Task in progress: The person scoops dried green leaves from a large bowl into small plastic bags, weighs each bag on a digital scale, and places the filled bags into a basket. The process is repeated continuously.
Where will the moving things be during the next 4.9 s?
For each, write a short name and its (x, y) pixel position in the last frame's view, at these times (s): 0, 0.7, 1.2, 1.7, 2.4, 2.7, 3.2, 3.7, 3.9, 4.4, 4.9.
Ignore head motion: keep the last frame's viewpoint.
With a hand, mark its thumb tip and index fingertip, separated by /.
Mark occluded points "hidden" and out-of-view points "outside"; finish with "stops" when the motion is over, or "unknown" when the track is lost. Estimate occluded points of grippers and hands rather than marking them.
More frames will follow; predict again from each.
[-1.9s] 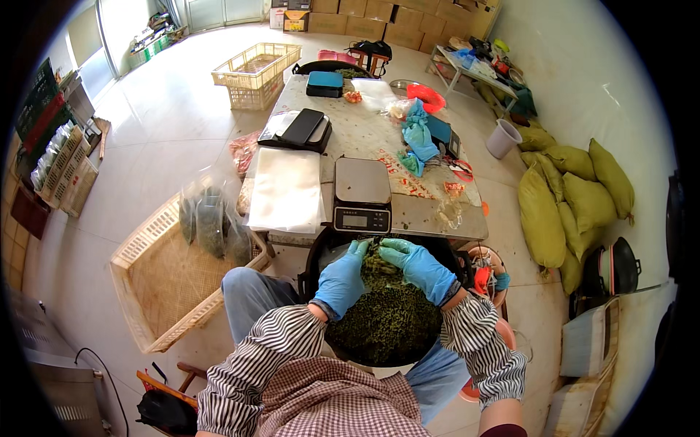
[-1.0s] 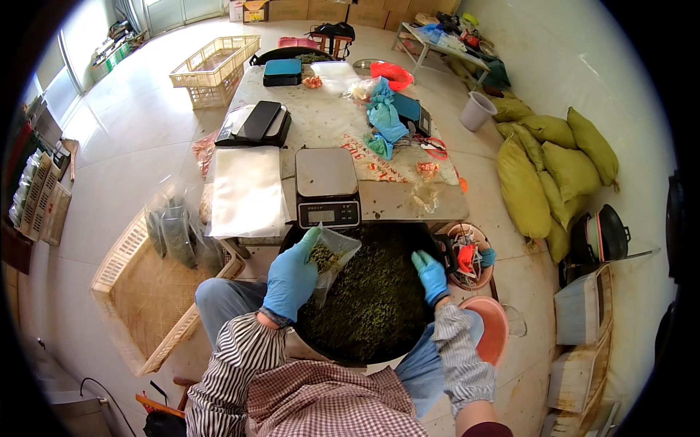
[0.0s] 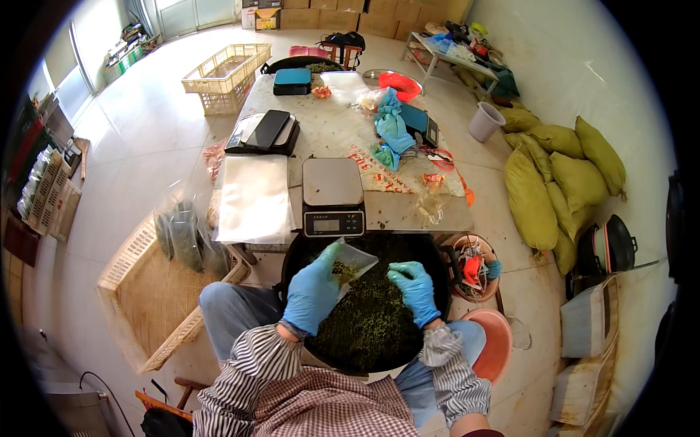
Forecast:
clear plastic bag: (348, 269) (334, 265) (345, 271) (345, 267) (340, 273) (346, 273) (356, 254) (330, 171) (344, 173) stops
clear measuring cup: (430, 208) (430, 208) (430, 208) (431, 210) (360, 260) (373, 252) (435, 216) (453, 207) stops
left hand: (333, 278)/(339, 241) (352, 283)/(356, 249) (324, 278)/(336, 249) (329, 277)/(332, 239) (324, 284)/(327, 246) (330, 281)/(335, 249) (347, 204)/(365, 195) (349, 183)/(365, 179) (340, 215)/(353, 202) (305, 300)/(312, 290) (306, 299)/(312, 289)
right hand: (392, 274)/(394, 266) (403, 247)/(383, 243) (386, 247)/(377, 240) (436, 211)/(432, 217) (384, 268)/(392, 262) (399, 263)/(405, 257) (449, 217)/(443, 223) (451, 229)/(451, 225) (425, 274)/(425, 270) (398, 264)/(409, 257) (343, 308)/(345, 290)

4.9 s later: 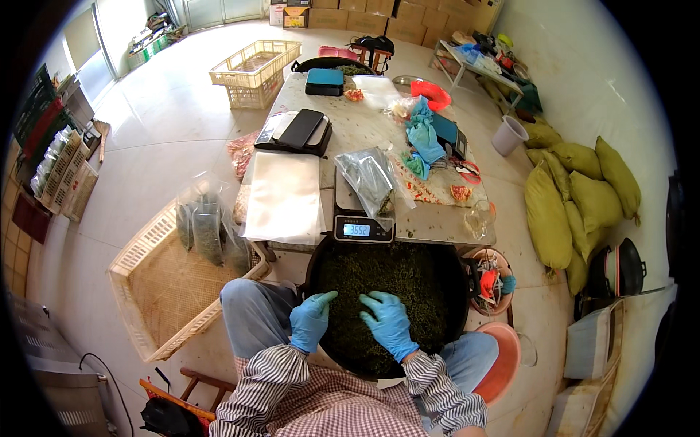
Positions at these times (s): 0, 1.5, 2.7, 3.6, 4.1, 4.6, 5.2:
clear plastic bag: (371, 180) (371, 180) (373, 181) (369, 290) (190, 249) (229, 241) (222, 245)
left hand: (327, 302)/(334, 292) (329, 301)/(337, 293) (332, 302)/(339, 291) (373, 313)/(359, 277) (177, 254)/(183, 246) (241, 259)/(227, 255) (273, 223)/(269, 219)
right hand: (363, 313)/(366, 295) (420, 239)/(415, 234) (385, 225)/(394, 208) (362, 311)/(353, 308) (401, 266)/(388, 248) (373, 317)/(365, 307) (385, 334)/(378, 324)

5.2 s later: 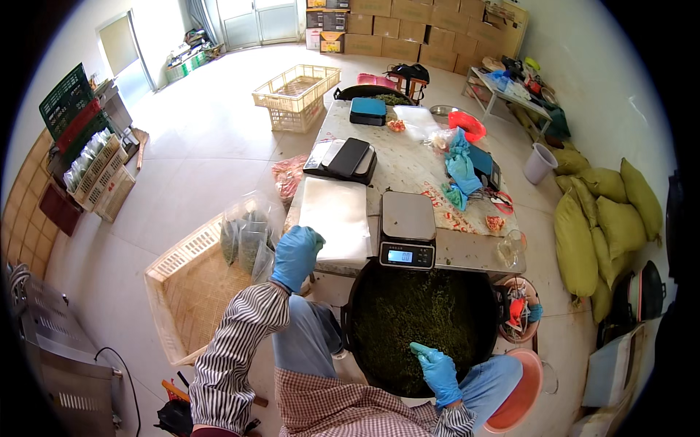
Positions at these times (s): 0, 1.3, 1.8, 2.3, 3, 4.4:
clear plastic bag: (334, 219) (345, 325) (318, 296) (323, 297) (324, 298) (336, 299)
left hand: (318, 245)/(315, 242) (345, 335)/(350, 330) (320, 302)/(317, 292) (321, 300)/(321, 290) (323, 300)/(323, 291) (328, 302)/(329, 294)
right hand: (418, 355)/(411, 345) (382, 368)/(394, 344) (468, 352)/(464, 357) (439, 312)/(452, 305) (464, 338)/(468, 336) (431, 275)/(431, 275)

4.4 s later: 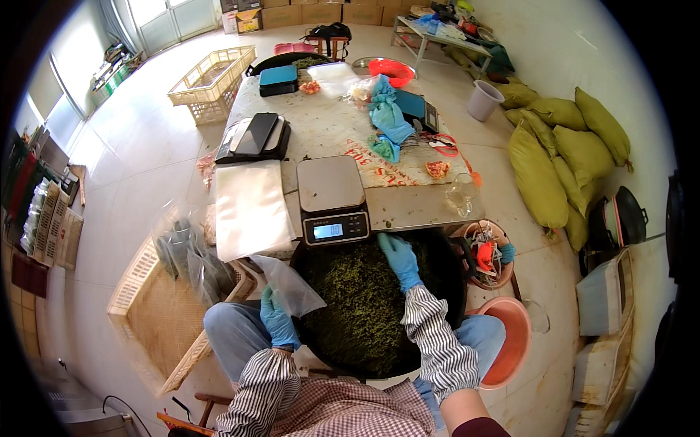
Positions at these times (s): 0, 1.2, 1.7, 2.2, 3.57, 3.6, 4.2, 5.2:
clear plastic bag: (288, 285) (267, 289) (267, 289) (266, 299) (282, 303) (281, 303) (283, 304) (342, 316)
left hand: (274, 293)/(274, 284) (250, 282)/(250, 252) (252, 286)/(251, 261) (259, 292)/(254, 268) (264, 303)/(258, 274) (265, 303)/(258, 274) (272, 302)/(265, 276) (383, 331)/(400, 319)
right hand: (379, 240)/(382, 238) (411, 300)/(422, 286) (336, 270)/(342, 263) (350, 261)/(347, 257) (407, 322)/(396, 316) (407, 319)/(398, 314) (428, 306)/(420, 300) (403, 302)/(395, 297)

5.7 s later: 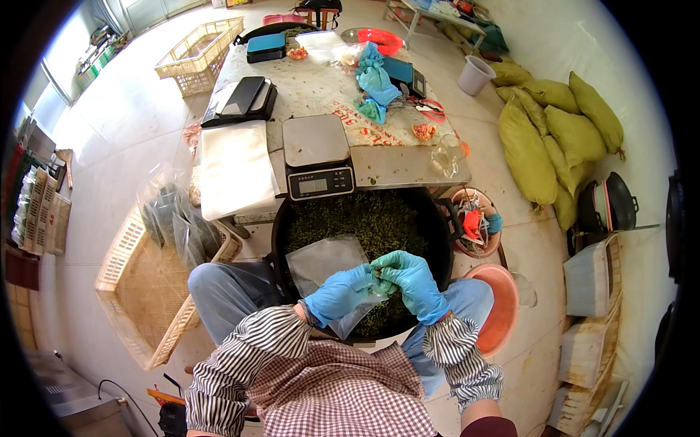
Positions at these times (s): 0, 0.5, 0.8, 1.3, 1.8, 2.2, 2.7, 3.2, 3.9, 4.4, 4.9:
clear plastic bag: (328, 273) (302, 267) (300, 265) (275, 233) (292, 234) (328, 252) (322, 260) (321, 251) (331, 256) (336, 258) (336, 261)
handful of green leaves: hidden hidden hidden hidden hidden (398, 236) (406, 246) (399, 246) (402, 248) (395, 248) (332, 266)
left hand: (376, 289)/(385, 276) (353, 278)/(356, 265) (298, 254)/(307, 243) (262, 229)/(262, 204) (287, 223)/(298, 199) (348, 236)/(361, 223) (372, 233)/(373, 225) (380, 232)/(383, 226) (376, 233)/(378, 224) (390, 244)/(393, 236) (392, 253)/(396, 246)
right hand: (381, 270)/(376, 265) (470, 237)/(466, 233) (463, 239)/(464, 235) (316, 285)/(334, 242) (317, 282)/(309, 259) (401, 251)/(402, 231) (436, 231)/(413, 214) (416, 236)/(408, 219) (387, 265)/(396, 237) (388, 280)/(381, 265) (380, 289)/(376, 277)

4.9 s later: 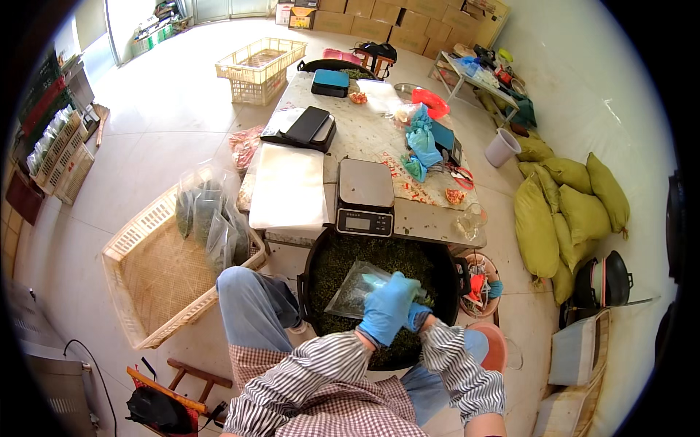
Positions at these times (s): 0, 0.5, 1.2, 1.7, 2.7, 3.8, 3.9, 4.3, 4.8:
clear plastic bag: (362, 291) (376, 278) (354, 263) (345, 252) (340, 243) (294, 252) stops
handful of green leaves: (355, 295) (356, 286) (358, 270) (344, 255) (334, 245) (307, 268) (310, 267) (308, 270) hidden
left hand: (415, 292)/(419, 286) (383, 254)/(391, 245) (335, 253)/(356, 229) (324, 246)/(345, 212) (318, 236)/(337, 204) (263, 248)/(267, 230) (264, 247)/(269, 229) (263, 246)/(268, 230) (259, 245)/(262, 230)
right hand: (395, 323)/(392, 313) (370, 284)/(366, 278) (339, 348)/(376, 311) (386, 269)/(407, 249) (362, 308)/(368, 277) (335, 307)/(332, 297) (330, 308)/(333, 301) (370, 296)/(363, 300) (454, 294)/(446, 297)

